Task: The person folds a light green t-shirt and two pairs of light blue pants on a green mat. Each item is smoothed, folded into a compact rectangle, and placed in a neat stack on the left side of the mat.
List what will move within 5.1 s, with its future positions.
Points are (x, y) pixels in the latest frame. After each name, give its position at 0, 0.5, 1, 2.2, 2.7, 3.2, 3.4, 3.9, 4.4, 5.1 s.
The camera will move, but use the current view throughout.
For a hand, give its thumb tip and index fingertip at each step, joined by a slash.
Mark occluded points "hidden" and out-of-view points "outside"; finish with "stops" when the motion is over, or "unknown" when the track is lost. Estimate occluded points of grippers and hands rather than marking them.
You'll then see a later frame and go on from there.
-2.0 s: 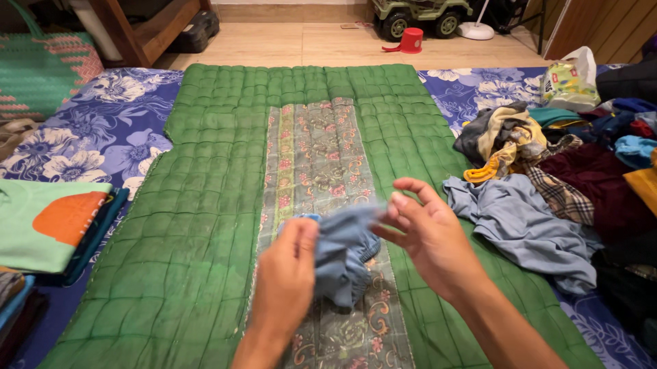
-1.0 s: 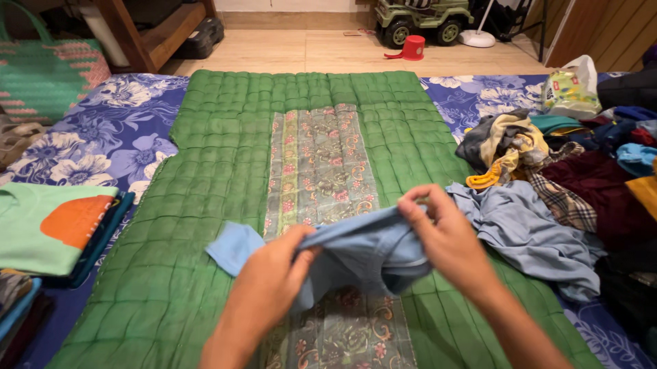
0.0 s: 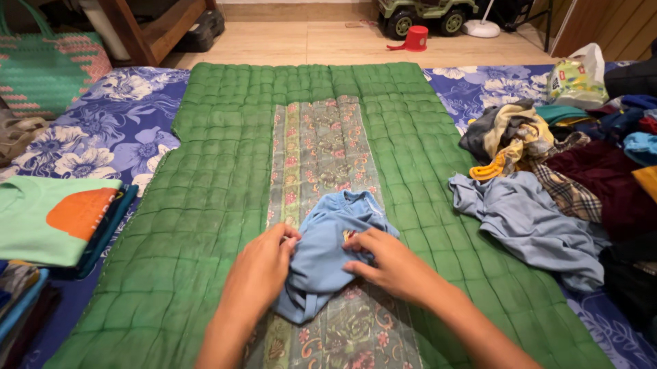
light blue baby pants with bear patch: (326, 249) (337, 236) (339, 223) (340, 223) (342, 230) (351, 244) (341, 243) (360, 251) (349, 248) (348, 252)
left hand: (294, 243)/(294, 238) (322, 250)/(313, 250) (319, 230)/(336, 236) (337, 240)/(347, 247) (314, 233)/(333, 235) (322, 234)/(339, 242) (309, 229)/(332, 228) (337, 237)/(354, 243) (333, 234)/(348, 233) (332, 235)/(312, 226)
right hand: (350, 264)/(349, 249) (374, 221)/(378, 217) (345, 246)/(347, 236) (359, 236)/(369, 221) (380, 224)/(371, 227) (377, 228)/(360, 233) (364, 239)/(360, 239) (386, 217)/(373, 225) (366, 243)/(364, 235) (384, 222)/(367, 233)

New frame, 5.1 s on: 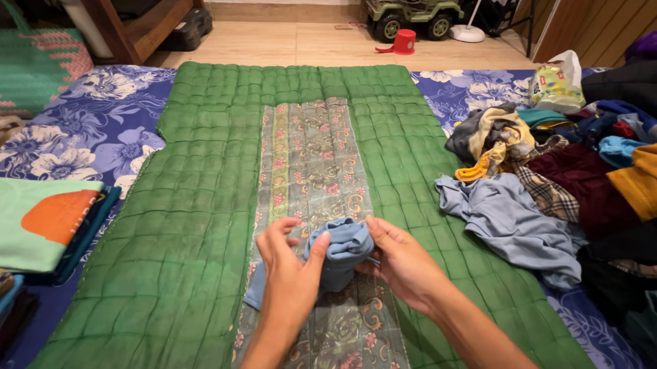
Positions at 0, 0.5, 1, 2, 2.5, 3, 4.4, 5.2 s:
light blue baby pants with bear patch: (339, 251) (346, 257) (344, 256) (321, 258) (304, 267) (325, 251) (334, 239) (341, 237)
left hand: (323, 235)/(303, 225) (319, 231)/(325, 237) (316, 232)/(337, 243) (281, 225)/(296, 225) (210, 215)/(195, 209) (277, 261)/(275, 239) (274, 225)/(272, 205) (342, 174)/(346, 161)
right hand: (374, 221)/(358, 232) (375, 222)/(370, 231) (349, 265)/(354, 242) (385, 217)/(378, 212) (364, 252)/(366, 249) (394, 207)/(384, 191) (397, 228)/(386, 186) (406, 210)/(397, 191)

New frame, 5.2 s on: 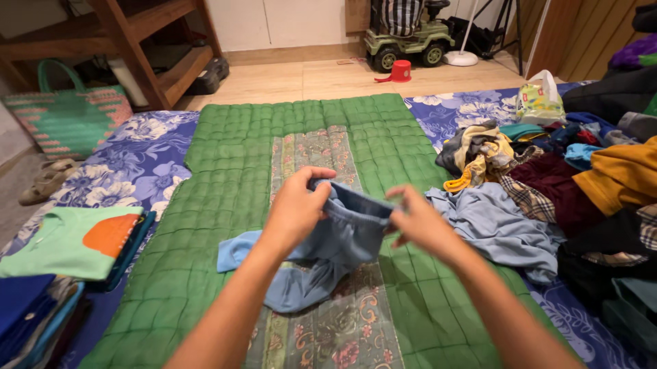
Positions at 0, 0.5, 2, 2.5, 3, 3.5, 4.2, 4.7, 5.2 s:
light blue baby pants with bear patch: (334, 241) (345, 178) (353, 181) (341, 176) (344, 166) (336, 124) (317, 171) (256, 148) (171, 152)
left hand: (329, 186)/(333, 177) (304, 121)/(298, 127) (316, 111)/(310, 88) (279, 84)/(300, 93) (285, 104)/(253, 102) (254, 8)/(257, 4) (222, 93)/(231, 108) (170, 55)/(176, 70) (48, 57)/(79, 74)
right hand: (390, 217)/(383, 201) (395, 88)/(381, 78) (401, 94)/(383, 82) (390, 83)/(373, 101) (390, 83)/(403, 80) outside (341, 88)/(353, 80) (320, 37)/(316, 21) (204, 22)/(197, 15)

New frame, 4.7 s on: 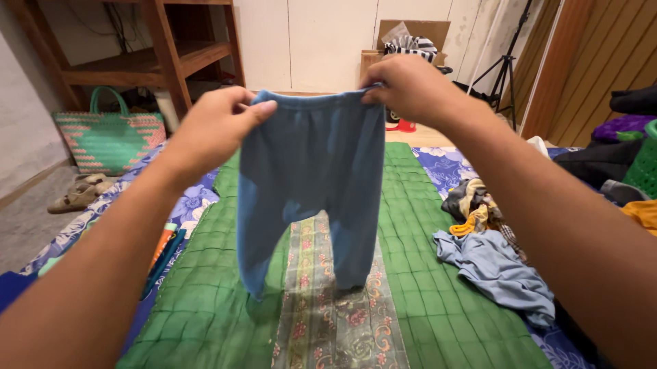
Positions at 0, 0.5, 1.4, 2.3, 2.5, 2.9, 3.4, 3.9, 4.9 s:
light blue baby pants with bear patch: (311, 174) (241, 172) (341, 277) (349, 278) stops
left hand: (271, 106)/(265, 115) (188, 100)/(196, 112) (419, 308)/(414, 300) (292, 237)/(291, 233) (268, 219)/(262, 213) (276, 220)/(271, 223) (272, 219)/(273, 211) (262, 221)/(258, 201) (307, 236)/(292, 213)
right hand: (365, 99)/(363, 88) (276, 80)/(271, 74) (412, 243)/(403, 241) (399, 262)/(404, 242) (399, 265)/(401, 245) (402, 266)/(403, 246) (401, 267)/(402, 245) (400, 269)/(402, 243) (382, 279)/(386, 245)

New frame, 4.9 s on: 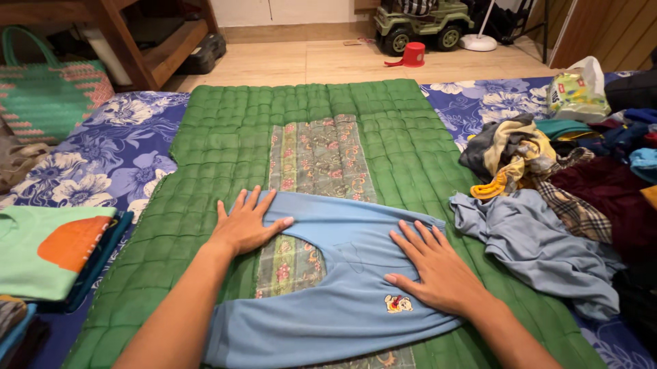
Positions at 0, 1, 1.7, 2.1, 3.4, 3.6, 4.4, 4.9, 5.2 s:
light blue baby pants with bear patch: (344, 277) (344, 286) (337, 281) (341, 277) (344, 279) (343, 280) (335, 241) (349, 225) (344, 224)
left hand: (291, 221)/(273, 189) (289, 269)/(291, 257) (219, 313)/(196, 328) (223, 319)/(198, 324) (206, 368)/(210, 329) (208, 351)/(209, 334) (218, 209)/(219, 210) (243, 188)/(236, 190) (235, 185)/(227, 192)
right hand: (390, 278)/(395, 231) (400, 279)/(403, 265) (353, 256)/(363, 252) (373, 230)/(374, 238) (468, 336)/(449, 308) (476, 326)/(449, 303) (447, 235)/(439, 231) (442, 214)/(438, 214) (442, 211)/(442, 214)

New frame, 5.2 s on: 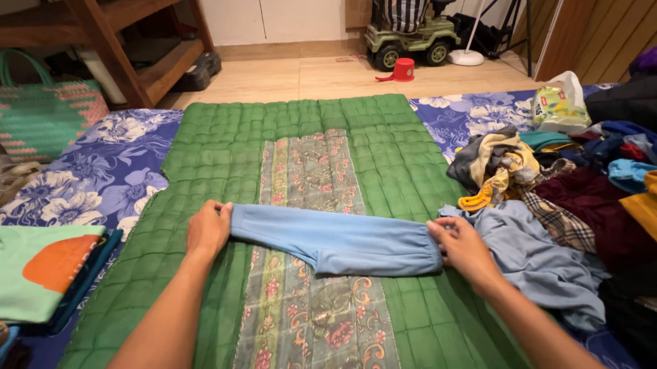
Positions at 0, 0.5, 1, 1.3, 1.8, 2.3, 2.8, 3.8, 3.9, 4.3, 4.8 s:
light blue baby pants with bear patch: (337, 242) (335, 242) (311, 271) (315, 294) (316, 292) (314, 300) (310, 298) (312, 298) (314, 300) (315, 299) (324, 301)
left hand: (229, 205)/(221, 211) (246, 217)/(238, 228) (180, 257)/(189, 266) (191, 287)/(194, 297) (195, 286)/(181, 290) (247, 301)/(237, 276) (258, 301)/(244, 275) (249, 291)/(226, 272) (213, 289)/(187, 285) (212, 293)/(189, 293) (254, 298)/(241, 278)
right hand: (433, 229)/(434, 231) (422, 240)/(426, 246) (425, 233)/(414, 242) (417, 256)/(413, 266) (418, 262)/(418, 256) (373, 301)/(372, 267) (363, 300)/(361, 279) (368, 303)/(372, 259) stops

